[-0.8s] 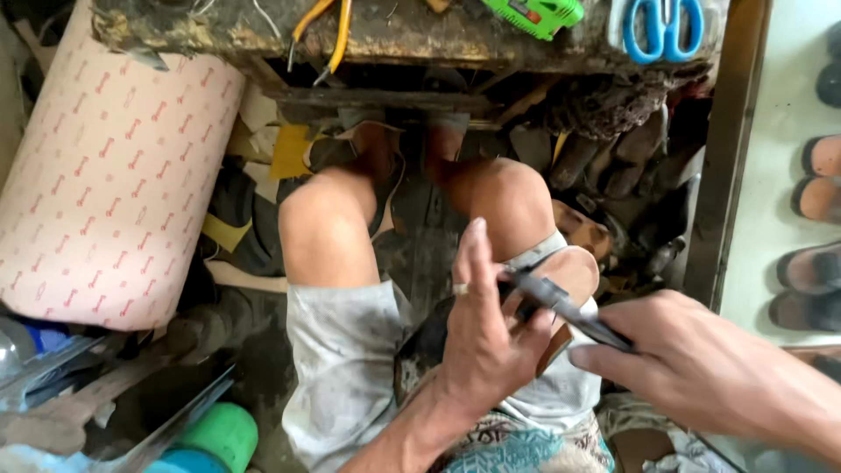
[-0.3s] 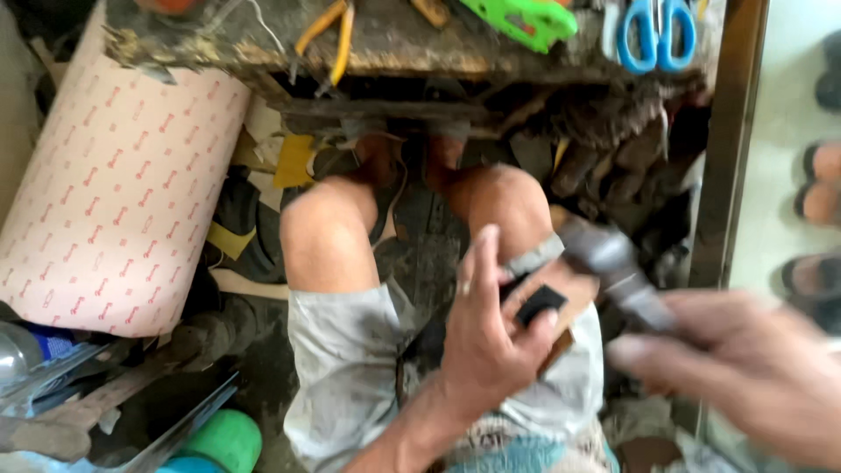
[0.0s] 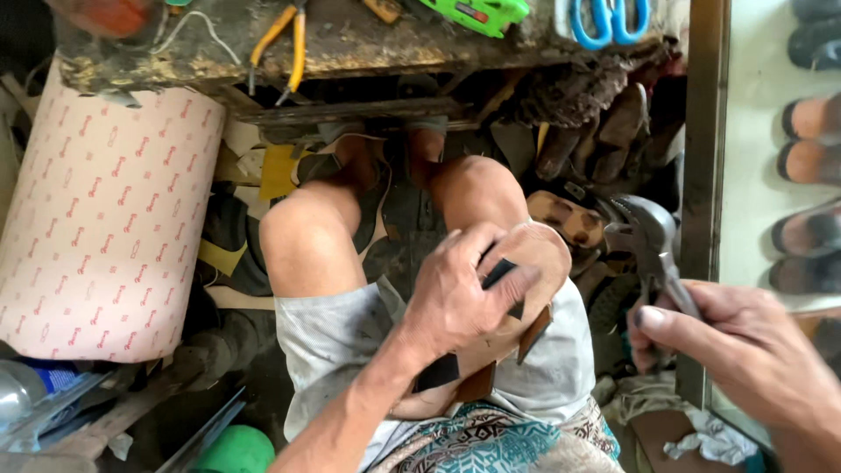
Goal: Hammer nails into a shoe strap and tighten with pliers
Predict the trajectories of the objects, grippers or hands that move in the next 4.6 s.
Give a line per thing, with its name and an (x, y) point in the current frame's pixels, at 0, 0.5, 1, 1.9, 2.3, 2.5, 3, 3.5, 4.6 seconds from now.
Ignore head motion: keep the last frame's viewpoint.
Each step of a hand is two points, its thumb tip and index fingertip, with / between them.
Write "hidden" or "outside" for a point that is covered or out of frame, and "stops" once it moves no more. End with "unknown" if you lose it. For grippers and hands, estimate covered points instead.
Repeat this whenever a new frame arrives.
tan-soled sandal with black straps on a shoe last: (499, 315) (380, 237) (388, 300) (419, 304) (413, 288) (407, 270) (406, 246) (409, 256) (408, 288)
metal cobbler's lasting pliers: (657, 259) (580, 306) (539, 291) (483, 352) (484, 327) (479, 313) (465, 299) (471, 309) (494, 375)
left hand: (536, 271)/(501, 262) (230, 211)/(263, 178) (279, 347)/(244, 303) (393, 340)/(392, 297) (390, 312)/(384, 273) (379, 290)/(381, 256) (360, 258)/(370, 235) (374, 254)/(357, 256) (391, 331)/(383, 304)
right hand: (643, 321)/(634, 345) (558, 358)/(542, 379) (519, 325)/(511, 344) (476, 396)/(494, 408) (476, 366)/(504, 376) (473, 353)/(500, 362) (461, 340)/(465, 348) (461, 347)/(466, 353) (480, 395)/(508, 406)

